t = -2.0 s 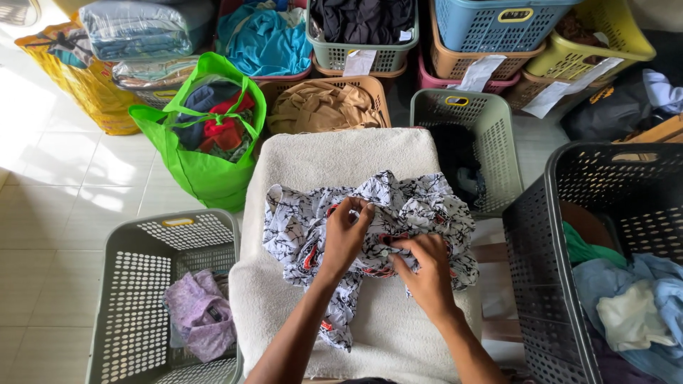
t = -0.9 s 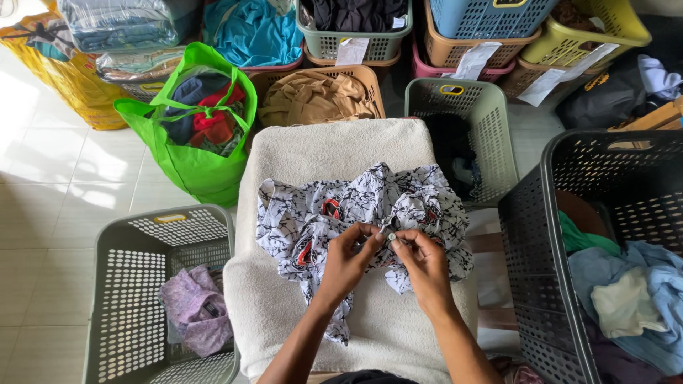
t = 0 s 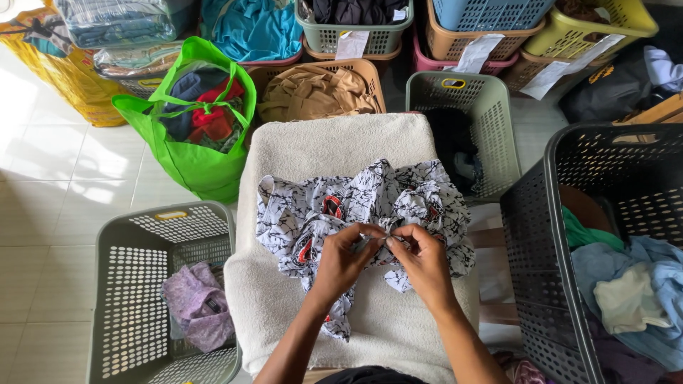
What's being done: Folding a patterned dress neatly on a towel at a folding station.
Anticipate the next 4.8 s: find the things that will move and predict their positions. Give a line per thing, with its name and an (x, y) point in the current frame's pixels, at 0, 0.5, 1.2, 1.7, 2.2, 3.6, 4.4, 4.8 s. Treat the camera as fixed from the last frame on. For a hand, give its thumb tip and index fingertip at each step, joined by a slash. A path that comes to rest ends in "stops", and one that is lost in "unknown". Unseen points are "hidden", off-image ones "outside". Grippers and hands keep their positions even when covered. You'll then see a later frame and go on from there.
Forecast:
left hand: (381, 242)/(384, 237) (380, 245)/(383, 241) (380, 242)/(382, 229) (374, 232)/(380, 224) (366, 221)/(371, 211) (313, 200)/(307, 179) (310, 245)/(313, 221) (347, 206)/(334, 180)
right hand: (388, 244)/(388, 238) (391, 236)/(391, 233) (388, 230)/(386, 231) (386, 227)/(381, 225) (400, 220)/(398, 208) (373, 247)/(376, 238) (422, 211)/(411, 178) (433, 200)/(419, 183)

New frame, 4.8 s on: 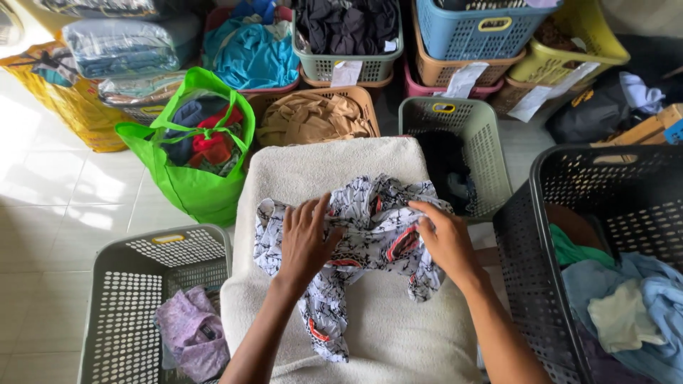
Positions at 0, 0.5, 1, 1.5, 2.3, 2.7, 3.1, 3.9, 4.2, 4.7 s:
left hand: (342, 227)/(330, 202) (309, 227)/(307, 222) (289, 224)/(292, 216) (339, 208)/(336, 193) (365, 221)/(363, 215) (365, 223)/(364, 220) (361, 212)/(360, 210) (370, 227)/(369, 224) (373, 229)/(373, 226) (371, 235)/(371, 231)
right hand: (425, 220)/(411, 203) (442, 202)/(431, 190) (401, 179)/(402, 172) (398, 212)/(394, 207) (377, 216)/(373, 211) (376, 224)/(374, 219) (374, 229)/(375, 227) (378, 231)/(379, 227) (378, 231)/(377, 230) (381, 234)/(379, 235)

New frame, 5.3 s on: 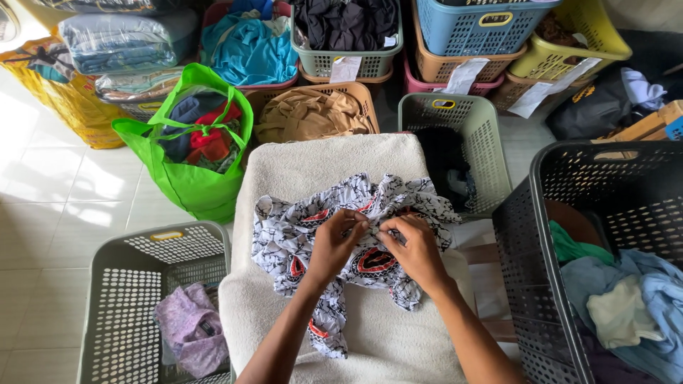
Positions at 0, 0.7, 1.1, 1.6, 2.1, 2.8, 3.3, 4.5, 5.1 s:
left hand: (368, 227)/(368, 224) (373, 236)/(373, 234) (375, 234)/(374, 232) (377, 236)/(379, 232) (370, 232)/(379, 226) (353, 228)/(363, 227) (357, 225)/(367, 228) (363, 224)/(365, 215) (279, 213)/(275, 188)
right hand: (381, 234)/(381, 232) (379, 235)/(382, 221) (384, 230)/(387, 228) (382, 230)/(384, 233) (383, 235)/(381, 232) (401, 236)/(411, 210) (398, 229)/(391, 196) (431, 218)/(421, 211) (493, 222)/(483, 219)

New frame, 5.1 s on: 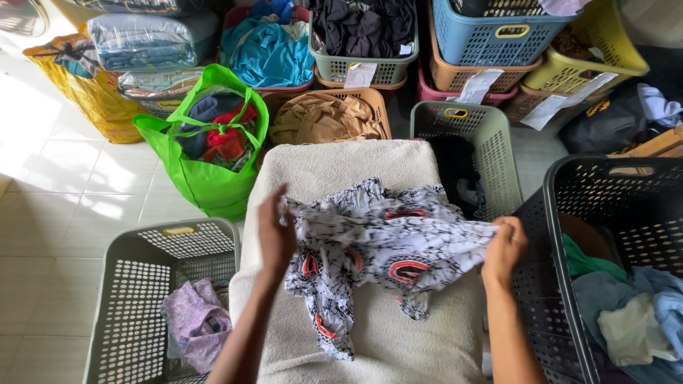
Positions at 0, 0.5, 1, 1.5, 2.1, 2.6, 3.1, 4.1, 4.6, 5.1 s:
white dress with black and red pattern: (368, 245) (359, 244) (356, 245) (349, 247) (348, 266) (348, 276) (408, 265) (402, 122) (365, 124) (343, 125)
left hand: (289, 212)/(287, 188) (271, 203)/(271, 201) (235, 201)/(232, 191) (322, 191)/(307, 168) (303, 263)/(308, 243) (310, 257)/(315, 242) (310, 238)/(263, 209) outside unknown
right hand: (502, 229)/(491, 226) (384, 240)/(386, 213) (471, 261)/(457, 247) (423, 233)/(431, 212) (421, 294)/(424, 280) (419, 309)/(414, 284) (595, 205)/(607, 183) unknown

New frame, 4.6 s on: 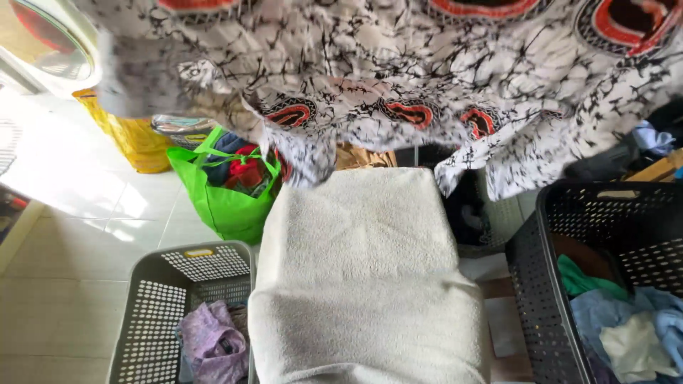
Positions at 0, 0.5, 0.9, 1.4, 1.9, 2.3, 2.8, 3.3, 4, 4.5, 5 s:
white dress with black and red pattern: (357, 152) (340, 154) (349, 155) (373, 208) (358, 301) (363, 295) (355, 285) (351, 268) (347, 230) stops

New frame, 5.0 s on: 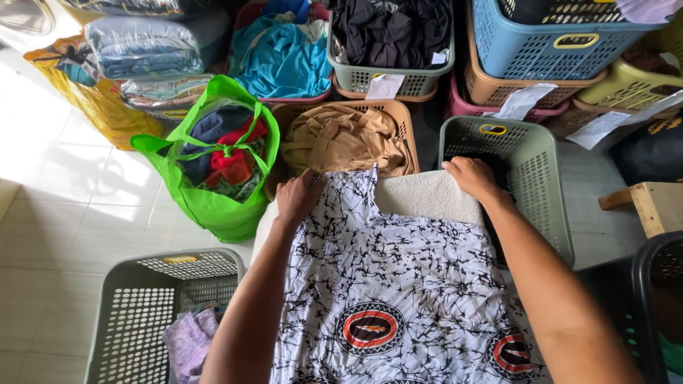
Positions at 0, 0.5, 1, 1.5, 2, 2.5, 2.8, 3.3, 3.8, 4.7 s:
white dress with black and red pattern: (390, 293) (390, 293) (380, 322) (382, 358) (394, 383) outside outside (396, 370) (393, 378) (393, 368)
left hand: (324, 181)/(318, 179) (308, 190)/(290, 184) (283, 241)/(274, 234) (275, 239)/(275, 235) (283, 268)/(286, 268) (233, 284)/(242, 251) (229, 276)/(225, 222) (280, 292)/(266, 276) (296, 238)/(288, 238) (277, 310)/(266, 296)
right hand: (446, 166)/(455, 175) (424, 196)/(430, 194) (458, 227)/(472, 228) (453, 256)/(463, 257) (508, 257)/(510, 253) (580, 285)/(574, 291) (575, 258)/(571, 264) (507, 262)/(514, 269) (502, 274)/(503, 275) (504, 237)/(505, 238)

